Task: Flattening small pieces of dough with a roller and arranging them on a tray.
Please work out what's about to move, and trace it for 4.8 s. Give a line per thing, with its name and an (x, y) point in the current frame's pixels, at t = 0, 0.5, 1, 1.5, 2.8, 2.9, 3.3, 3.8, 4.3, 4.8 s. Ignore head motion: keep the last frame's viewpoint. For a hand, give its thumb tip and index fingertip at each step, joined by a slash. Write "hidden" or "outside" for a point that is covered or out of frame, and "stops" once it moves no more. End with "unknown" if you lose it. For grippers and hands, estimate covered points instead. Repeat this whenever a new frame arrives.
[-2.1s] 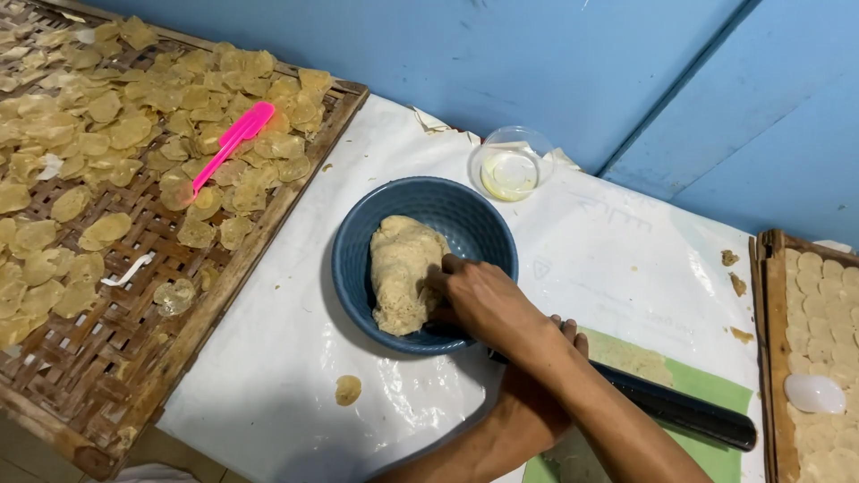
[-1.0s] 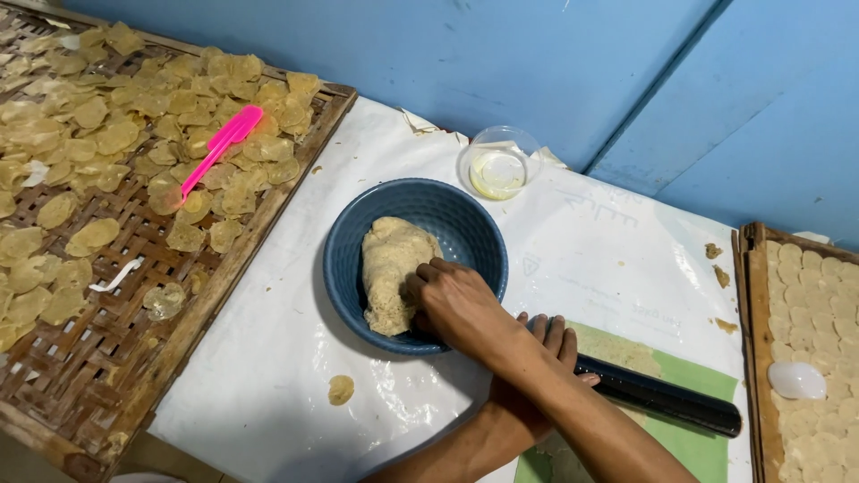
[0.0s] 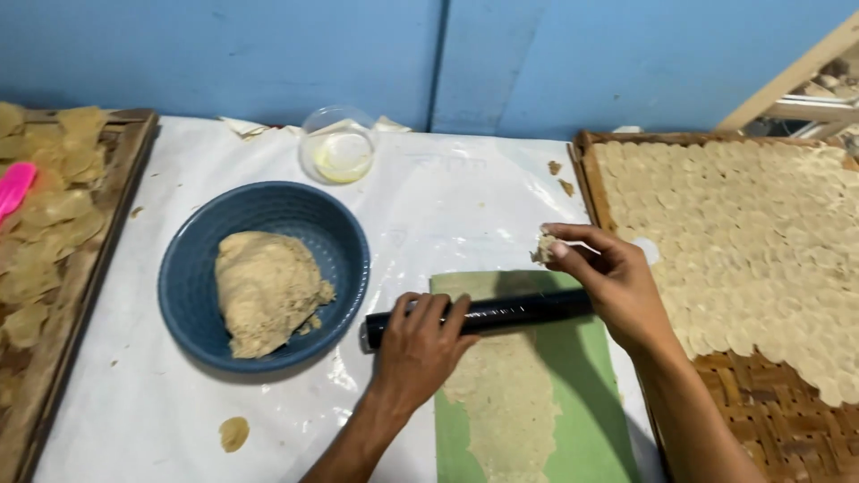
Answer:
black rolling pin: (483, 317) (453, 281) (453, 280) (450, 281) (452, 278) (463, 287) (491, 331) (494, 343) (506, 386) (486, 329)
green sheet with flattened dough: (530, 389) (530, 389) (530, 389) (530, 389) (509, 412) (507, 422) stops
small piece of dough: (545, 248) (546, 296) (543, 301) (542, 300) (525, 328) stops
left hand: (476, 335)/(464, 294) (448, 304)/(420, 274) (449, 307)/(422, 276) (448, 306)/(420, 277) (446, 305)/(419, 275) (452, 313)/(427, 278) (482, 350)/(478, 308) (470, 365)/(493, 327) (493, 411)/(491, 366) (475, 346)/(480, 305)
right hand: (550, 252)/(543, 233) (550, 299)/(550, 289) (549, 311)/(553, 289) (565, 311)/(546, 292) (544, 301)/(544, 274) (554, 294)/(554, 271) (555, 285)/(563, 250) (542, 320)/(549, 271) (561, 385)/(562, 333) (533, 291)/(535, 259)

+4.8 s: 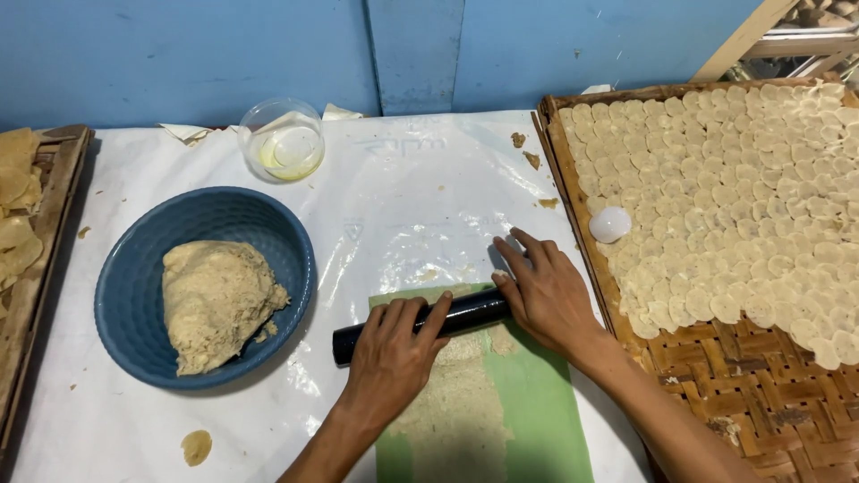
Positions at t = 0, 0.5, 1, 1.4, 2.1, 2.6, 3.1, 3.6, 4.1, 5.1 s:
black rolling pin: (454, 317) (460, 329) (476, 371) (452, 314) (452, 324) (473, 376) (459, 358) (470, 370) (479, 390) (453, 324)
left hand: (444, 334)/(445, 292) (468, 376)/(456, 320) (460, 397)/(456, 354) (426, 332)/(439, 290) (451, 340)/(427, 293) (470, 447)/(453, 393) (469, 373)/(453, 333) (479, 382)/(449, 327) (457, 401)/(466, 366) (454, 341)/(432, 290)
right hand: (499, 273)/(501, 240) (511, 307)/(512, 257) (546, 365)/(542, 314) (511, 286)/(511, 247) (507, 303)/(511, 253) (542, 410)/(541, 350) (499, 299)/(505, 247) (518, 369)/(524, 311) (543, 386)/(545, 334) (496, 324)/(501, 273)

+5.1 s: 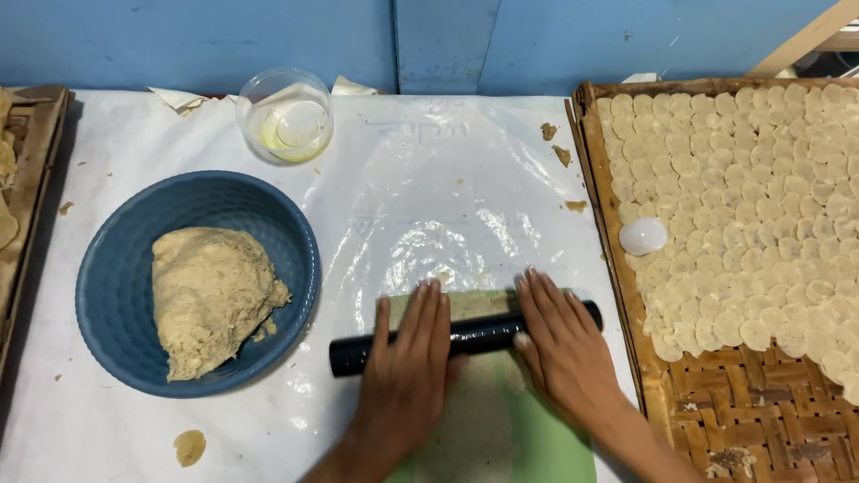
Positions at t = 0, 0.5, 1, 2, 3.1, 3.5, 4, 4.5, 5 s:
black rolling pin: (466, 337) (468, 336) (454, 289) (454, 231) (460, 224) (459, 229) (463, 244) (479, 303) (473, 318)
thin dough scrap: hidden hidden hidden (497, 234) (533, 305) (520, 307) (521, 307) hidden hidden
left hand: (467, 357)/(446, 300) (473, 352)/(447, 290) (458, 251)/(433, 208) (432, 188)/(415, 207) (431, 184)/(418, 205) (438, 191)/(420, 207) (467, 267)/(466, 230) (491, 325)/(487, 274) (487, 342)/(495, 295)
right hand: (513, 339)/(522, 283) (515, 335)/(518, 281) (502, 234)/(508, 200) (519, 251)/(503, 217) (550, 312)/(541, 300) (537, 316)/(532, 307) (543, 321)/(532, 307) (571, 331)/(557, 313) (543, 297)/(549, 245)

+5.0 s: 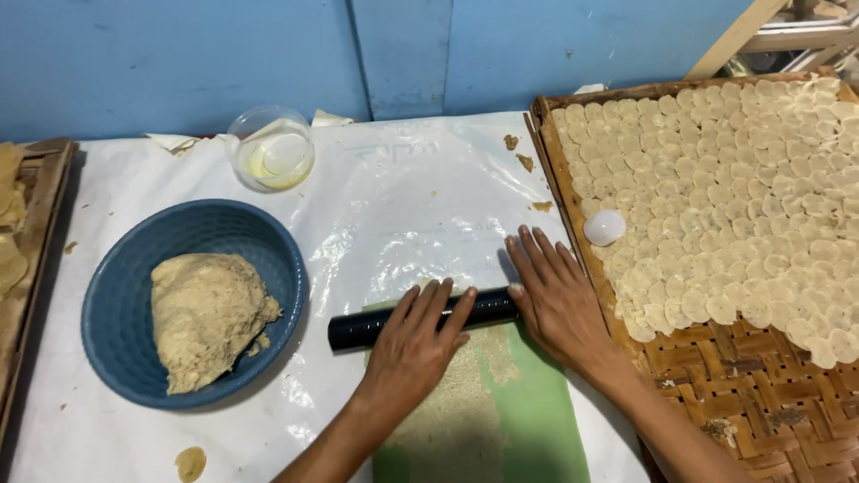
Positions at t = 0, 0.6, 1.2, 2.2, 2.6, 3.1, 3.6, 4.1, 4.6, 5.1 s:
black rolling pin: (450, 314) (457, 340) (448, 309) (444, 268) (444, 253) (444, 251) (460, 304) (473, 336) (470, 372) (341, 387)
green sheet with flattened dough: (476, 407) (476, 407) (476, 407) (476, 407) (476, 407) (476, 407) (476, 407) (476, 407) (476, 407) (465, 392)
left hand: (465, 336)/(468, 291) (437, 360)/(462, 317) (467, 311)/(442, 267) (445, 274)/(437, 242) (426, 229)/(421, 234) (439, 252)/(421, 239) (470, 321)/(459, 282) (487, 400)/(479, 347) (456, 404)/(444, 360) (330, 445)/(318, 399)
right hand: (510, 287)/(512, 240) (530, 334)/(531, 282) (499, 276)/(493, 238) (485, 201)/(488, 176) (508, 215)/(501, 208) (532, 270)/(524, 258) (498, 241)/(494, 219) (513, 314)/(505, 267) (596, 277)/(559, 262) (510, 270)/(505, 270)

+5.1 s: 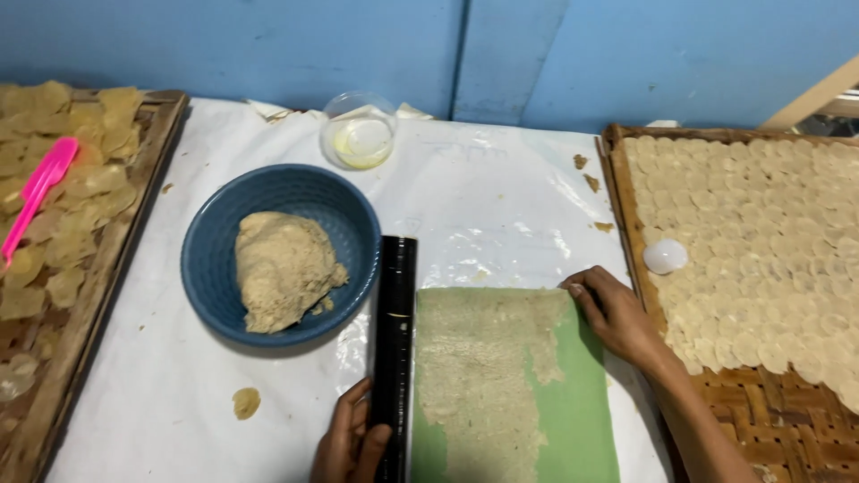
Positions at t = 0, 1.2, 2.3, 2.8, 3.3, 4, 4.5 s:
black rolling pin: (393, 373) (398, 351) (411, 356) stops
green sheet with flattened dough: (511, 401) (520, 347) stops
small piece of dough: hidden hidden (432, 204) (587, 258) (585, 262) stops
left hand: (379, 426)/(369, 381) (398, 388)/(385, 349) (413, 398)/(397, 350) (409, 398)/(392, 352) stops
right hand: (572, 291)/(565, 290) (315, 272)/(293, 265) (434, 221)/(435, 200) (587, 269)/(585, 242) (583, 272)/(581, 259) (588, 272)/(587, 256) (585, 266)/(588, 263)

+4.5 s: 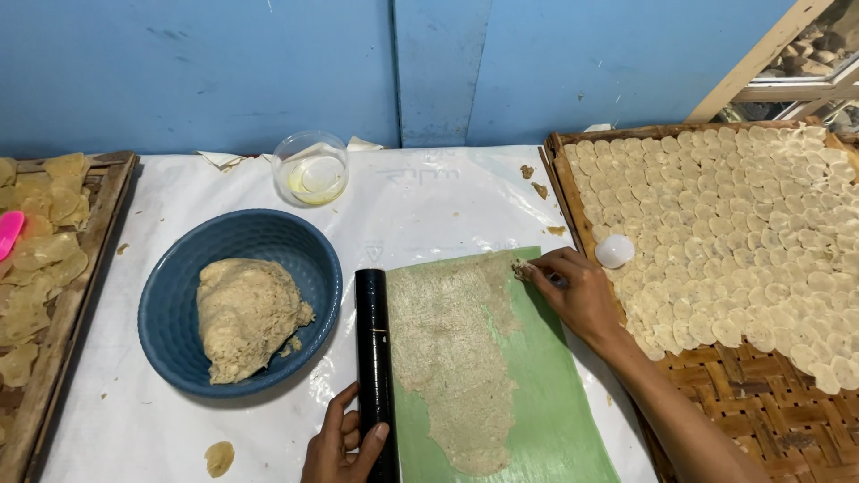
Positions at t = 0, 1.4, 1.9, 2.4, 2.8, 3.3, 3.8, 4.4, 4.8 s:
black rolling pin: (374, 385) (367, 385) (461, 341) (487, 316) (486, 319) (497, 349) (496, 369) (481, 328) (501, 361)
green sheet with flattened dough: (489, 364) (485, 365) (475, 409) stops
small piece of dough: (521, 271) (525, 316) stops
left hand: (380, 431)/(358, 387) (366, 437)/(356, 388) (440, 387)/(446, 319) (464, 323)/(499, 295) (489, 348)/(498, 299) (500, 417)/(509, 362) (464, 379)/(491, 341) (488, 358)/(484, 311) (517, 426)/(508, 377)
right hand: (531, 272)/(534, 268) (550, 252)/(530, 234) (588, 267)/(565, 243) (536, 270)/(531, 243) (529, 282)/(532, 243) (545, 369)/(547, 312) (569, 367)/(565, 320) (526, 291)/(528, 248) (559, 378)/(556, 324)

